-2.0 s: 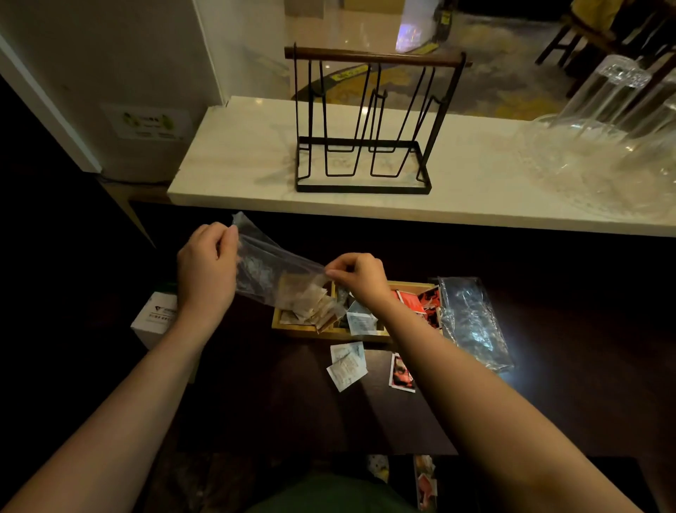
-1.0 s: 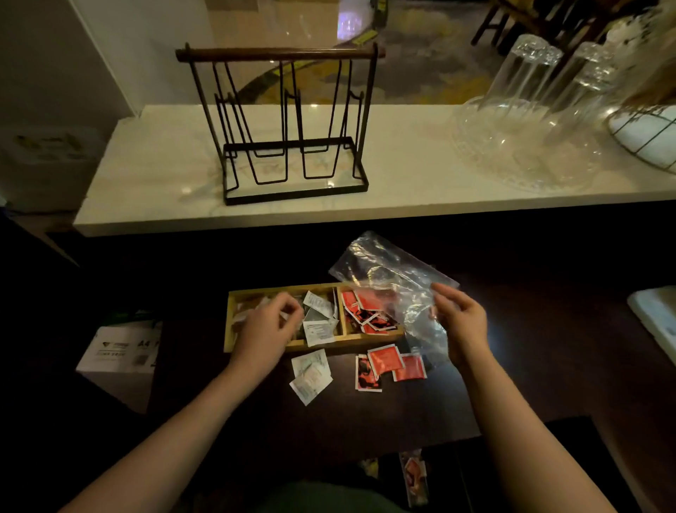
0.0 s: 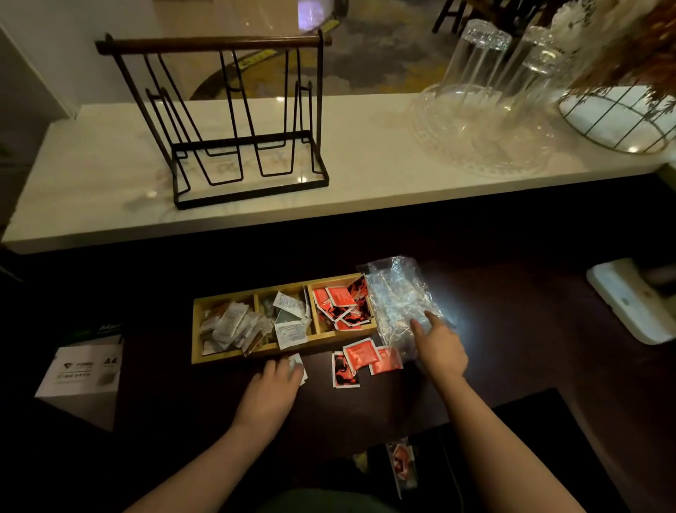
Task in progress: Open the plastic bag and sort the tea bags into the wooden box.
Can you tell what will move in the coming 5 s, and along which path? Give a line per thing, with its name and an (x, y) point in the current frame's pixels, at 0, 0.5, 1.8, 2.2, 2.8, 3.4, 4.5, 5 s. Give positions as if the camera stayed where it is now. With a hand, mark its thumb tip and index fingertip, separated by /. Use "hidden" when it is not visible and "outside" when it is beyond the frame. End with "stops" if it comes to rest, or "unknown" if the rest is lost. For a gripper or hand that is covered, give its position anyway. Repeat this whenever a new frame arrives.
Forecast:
white tea sachets: (296, 370) (289, 366) (309, 312) (293, 303) (283, 306) stops
left hand: (265, 423)/(285, 385) (286, 373)/(292, 363) (222, 307)/(220, 304) (258, 331)/(248, 311) (239, 354)/(248, 318) (250, 333)/(249, 309) (350, 388)/(356, 364) (333, 404)/(350, 380)
right hand: (414, 318)/(429, 309) (336, 357)/(332, 352) (307, 308)/(313, 308) (291, 308)/(300, 290) (273, 340)/(265, 305) (259, 332)/(264, 300) (375, 366)/(371, 356) (380, 375)/(372, 355)

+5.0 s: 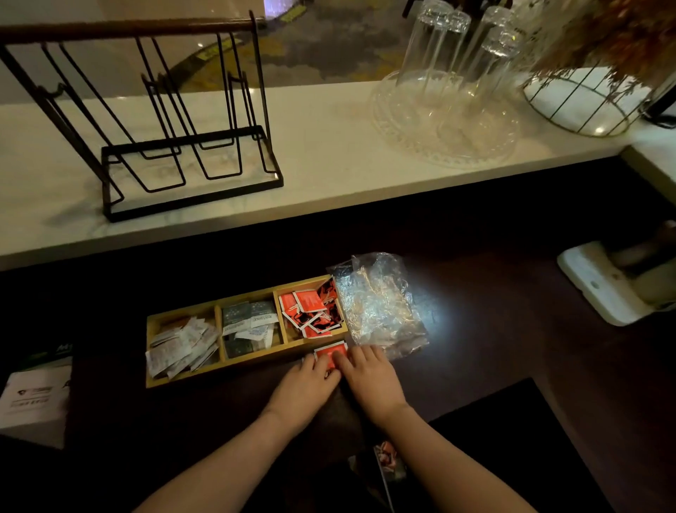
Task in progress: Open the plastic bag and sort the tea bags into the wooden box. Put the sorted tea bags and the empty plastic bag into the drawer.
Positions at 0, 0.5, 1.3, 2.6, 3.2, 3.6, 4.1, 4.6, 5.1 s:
clear plastic zip bag: (380, 305) (380, 305) (380, 305) (371, 301) (368, 306) (371, 310) (372, 288) (277, 316) (226, 331)
stack of clear plastic bags: (378, 307) (378, 307) (378, 307) (371, 303) (369, 307) (371, 312) (373, 285) (277, 310) (223, 325)
red tea sachets: (331, 356) (314, 373) (294, 335) (316, 299) (307, 298) (313, 313) stops
left hand: (306, 416)/(322, 389) (308, 368)/(311, 359) (283, 315)/(296, 316) (329, 326)/(332, 298) (333, 326)/(326, 303) (349, 317)/(346, 285) (326, 278)/(319, 269) (264, 318)/(256, 290) (215, 335)/(207, 305)
right hand: (354, 381)/(344, 360) (334, 361)/(337, 357) (298, 324)/(306, 311) (394, 310)/(385, 302) (383, 286)/(397, 288) (366, 295)/(383, 293) (379, 279)/(382, 269) (314, 262)/(317, 244) (263, 271)/(256, 271)

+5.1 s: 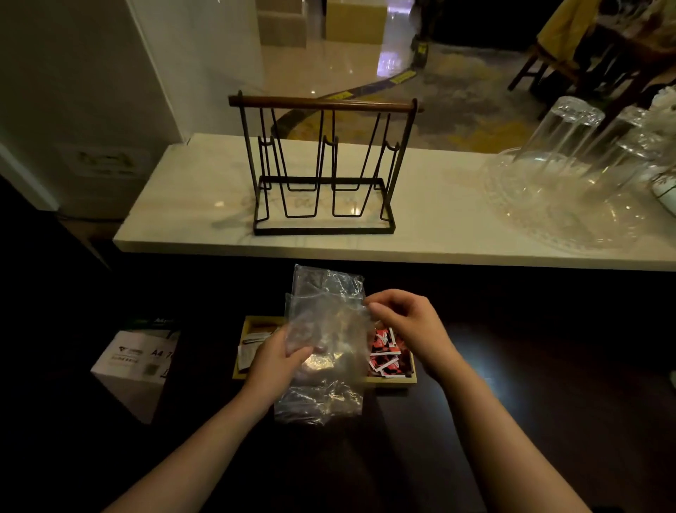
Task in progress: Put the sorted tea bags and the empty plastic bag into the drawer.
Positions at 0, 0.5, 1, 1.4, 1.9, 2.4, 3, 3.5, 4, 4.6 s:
clear plastic zip bag: (325, 349) (323, 348) (327, 356) (330, 367) (326, 374) (317, 366) (317, 359) (323, 370) (320, 359) (295, 318)
stack of clear plastic bags: (324, 343) (323, 342) (320, 347) (316, 354) (324, 364) (319, 364) (317, 357) (323, 372) (321, 359) (296, 318)
left hand: (310, 350)/(309, 321) (310, 351)/(313, 330) (307, 359)/(311, 338) (305, 367)/(312, 349) (301, 372)/(309, 354) (297, 367)/(304, 350) (295, 330)/(297, 313) (299, 357)/(306, 354) (310, 368)/(291, 334) (289, 352)/(299, 337)
right hand: (371, 305)/(363, 303) (383, 283)/(375, 293) (392, 287)/(383, 292) (343, 332)/(347, 324) (384, 283)/(377, 289) (381, 281)/(346, 300) (333, 347)/(330, 332) (351, 355)/(345, 360) (366, 337)/(355, 352) (277, 364)/(282, 350)

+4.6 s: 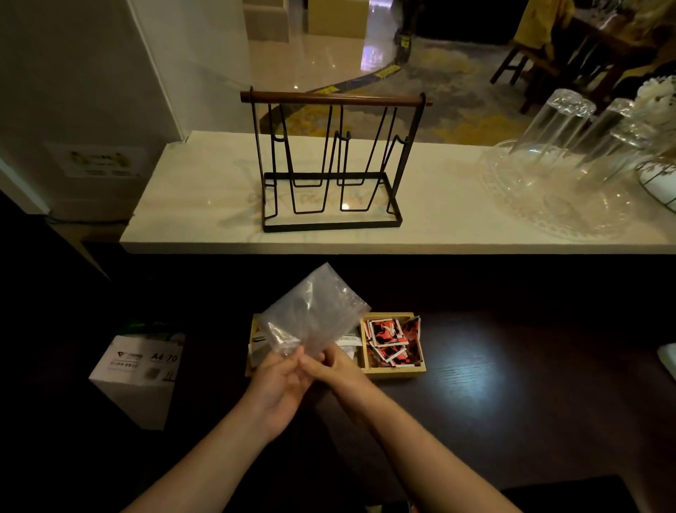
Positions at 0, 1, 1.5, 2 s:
clear plastic zip bag: (314, 312) (438, 443) outside outside
stack of clear plastic bags: (314, 312) (438, 443) outside outside
left hand: (305, 347)/(313, 331) (379, 427)/(387, 432) (451, 465)/(470, 455) (454, 473)/(469, 458)
right hand: (296, 358)/(297, 346) (413, 452)/(412, 456) outside outside

